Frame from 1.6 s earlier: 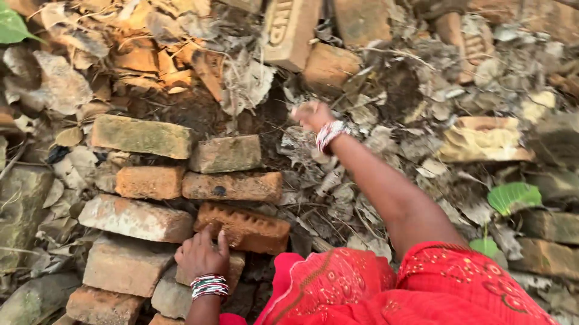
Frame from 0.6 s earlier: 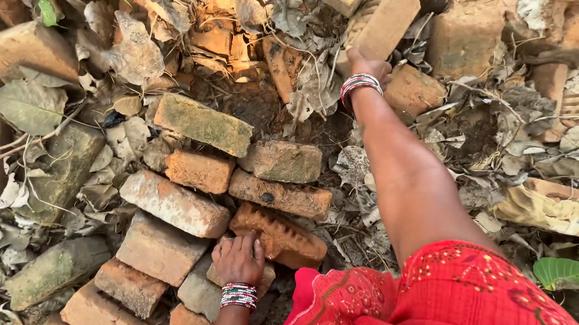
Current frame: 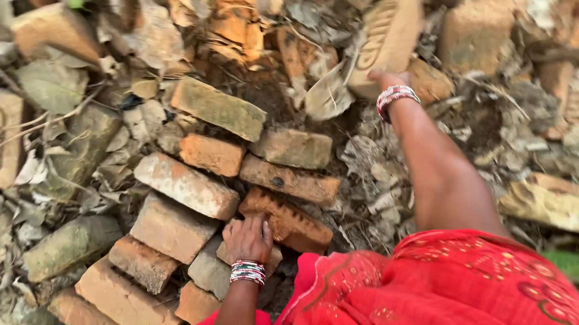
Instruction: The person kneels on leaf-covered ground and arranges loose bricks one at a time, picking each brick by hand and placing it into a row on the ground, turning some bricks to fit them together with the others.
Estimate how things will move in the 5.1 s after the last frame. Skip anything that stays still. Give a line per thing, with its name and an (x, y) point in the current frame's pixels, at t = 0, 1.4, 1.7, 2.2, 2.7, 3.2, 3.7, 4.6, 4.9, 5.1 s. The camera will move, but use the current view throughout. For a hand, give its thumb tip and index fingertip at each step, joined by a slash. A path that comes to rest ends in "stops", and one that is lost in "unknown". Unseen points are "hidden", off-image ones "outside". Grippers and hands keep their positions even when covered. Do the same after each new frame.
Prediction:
tan brick stamped HIND: (387, 43) (351, 170) (358, 193) (362, 218) (357, 236) (351, 247) (337, 208) (308, 194) stops
left hand: (266, 228)/(261, 219) (259, 232)/(254, 229) (260, 230)/(255, 229) stops
right hand: (370, 76)/(388, 72) (355, 186)/(383, 144) (361, 199)/(392, 158) (371, 216)/(396, 183) (355, 227)/(385, 185) (364, 215)/(390, 177) (336, 195)/(362, 153) (295, 95)/(285, 76) (358, 78)/(355, 67) (380, 68)/(385, 50)

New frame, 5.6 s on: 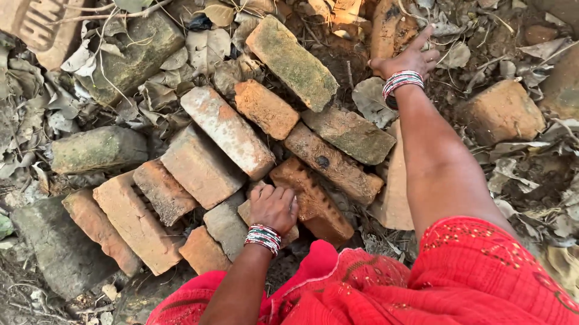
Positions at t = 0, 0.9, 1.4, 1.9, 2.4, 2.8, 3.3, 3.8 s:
broken orange brick: (391, 32) (403, 60) (408, 57) (330, 48) (340, 49) (339, 50) (329, 43) (364, 47)
right hand: (371, 65)/(436, 27) (418, 85)/(420, 69) (427, 62)/(445, 54) (340, 28)/outside (348, 91)/(378, 39) (400, 93)/(433, 61) (317, 52)/(315, 28) (361, 47)/(381, 14)

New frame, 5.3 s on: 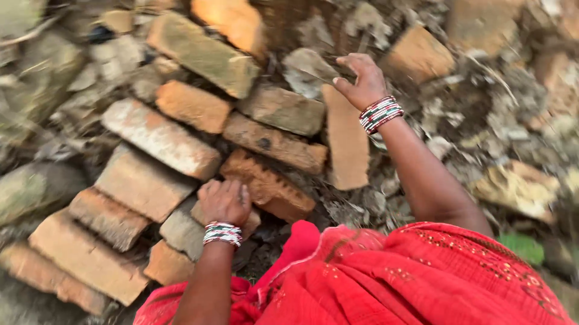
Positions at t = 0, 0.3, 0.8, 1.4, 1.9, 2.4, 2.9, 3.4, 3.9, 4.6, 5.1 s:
tan half brick: (418, 56) (418, 56) (422, 49) (415, 73) (396, 95) (369, 61) (300, 37) (300, 37) (308, 26) (348, 27) (362, 29)
right hand: (337, 82)/(341, 61) (407, 87)/(420, 72) (402, 75)/(443, 40) (399, 102)/(420, 80) (387, 122)/(416, 81) (365, 86)/(393, 36) (327, 105)/(333, 79) (314, 78)/(321, 55) (279, 56)/(282, 33) (348, 40)/(365, 30) (347, 38)/(382, 36)

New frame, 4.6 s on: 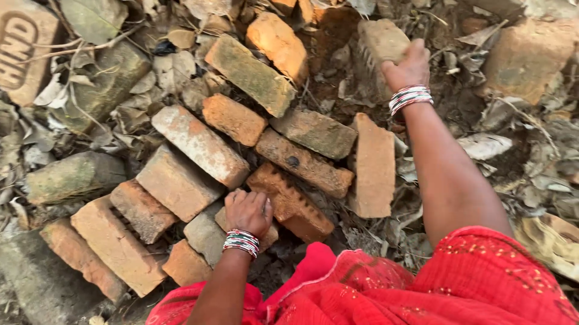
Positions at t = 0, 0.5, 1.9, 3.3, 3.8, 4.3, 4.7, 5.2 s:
tan half brick: (384, 51) (399, 52) (322, 96) stops
left hand: (269, 201)/(265, 200) (270, 201)/(265, 197) (265, 202)/(262, 201) (289, 244)/(283, 220) (294, 251)/(284, 227) (284, 251)/(277, 229) (282, 254)/(276, 233) (284, 262)/(278, 244)
right hand: (383, 65)/(402, 56) (382, 63)/(419, 61) (356, 170)/(377, 141) (379, 298)/(383, 282) (398, 316)/(405, 302) outside outside outside

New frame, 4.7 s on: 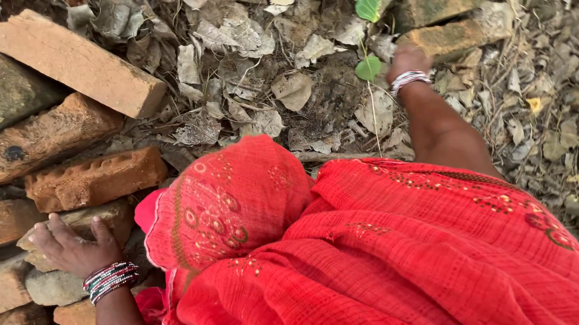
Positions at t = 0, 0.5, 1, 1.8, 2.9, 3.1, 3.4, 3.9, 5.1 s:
long mossy brown brick: (441, 41) (451, 42) (446, 64) (437, 65) (387, 101) (387, 102) (386, 99) (400, 83) (34, 9)
left hand: (99, 222)/(53, 219) (102, 227)/(64, 225) (100, 224)/(63, 222) (99, 231)/(55, 235) (93, 234)/(46, 243) (93, 234)/(46, 243) (88, 232)/(40, 242) (119, 215)/(73, 218) (114, 223)/(76, 221)
right hand: (385, 75)/(400, 45) (410, 48)/(403, 33) (411, 99)/(435, 76) (444, 76)/(434, 86) (377, 122)/(395, 132) (403, 111)/(391, 116) (395, 99)/(387, 97) (394, 76)/(400, 78) (84, 38)/outside

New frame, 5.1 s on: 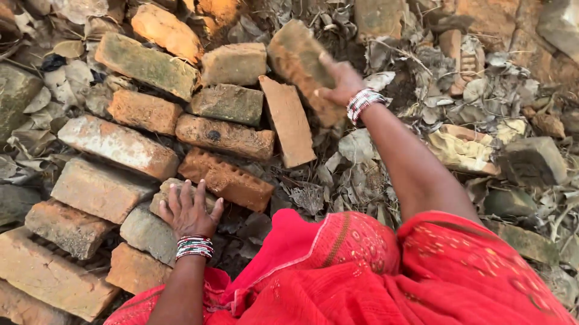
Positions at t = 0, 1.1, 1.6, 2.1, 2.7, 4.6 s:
long mossy brown brick: (308, 72) (303, 43) (303, 43) (303, 43) (303, 43) hidden
left hand: (220, 202)/(202, 183) (220, 191)/(201, 180) (228, 191)/(211, 174) (203, 184)/(193, 158) (52, 246)/(22, 239) (112, 229)/(97, 228)
right hand: (319, 98)/(329, 54) (330, 196)/(332, 179) (303, 193)/(303, 178) (292, 176)/(290, 159) (217, 158)/(203, 139) (242, 191)/(240, 166)

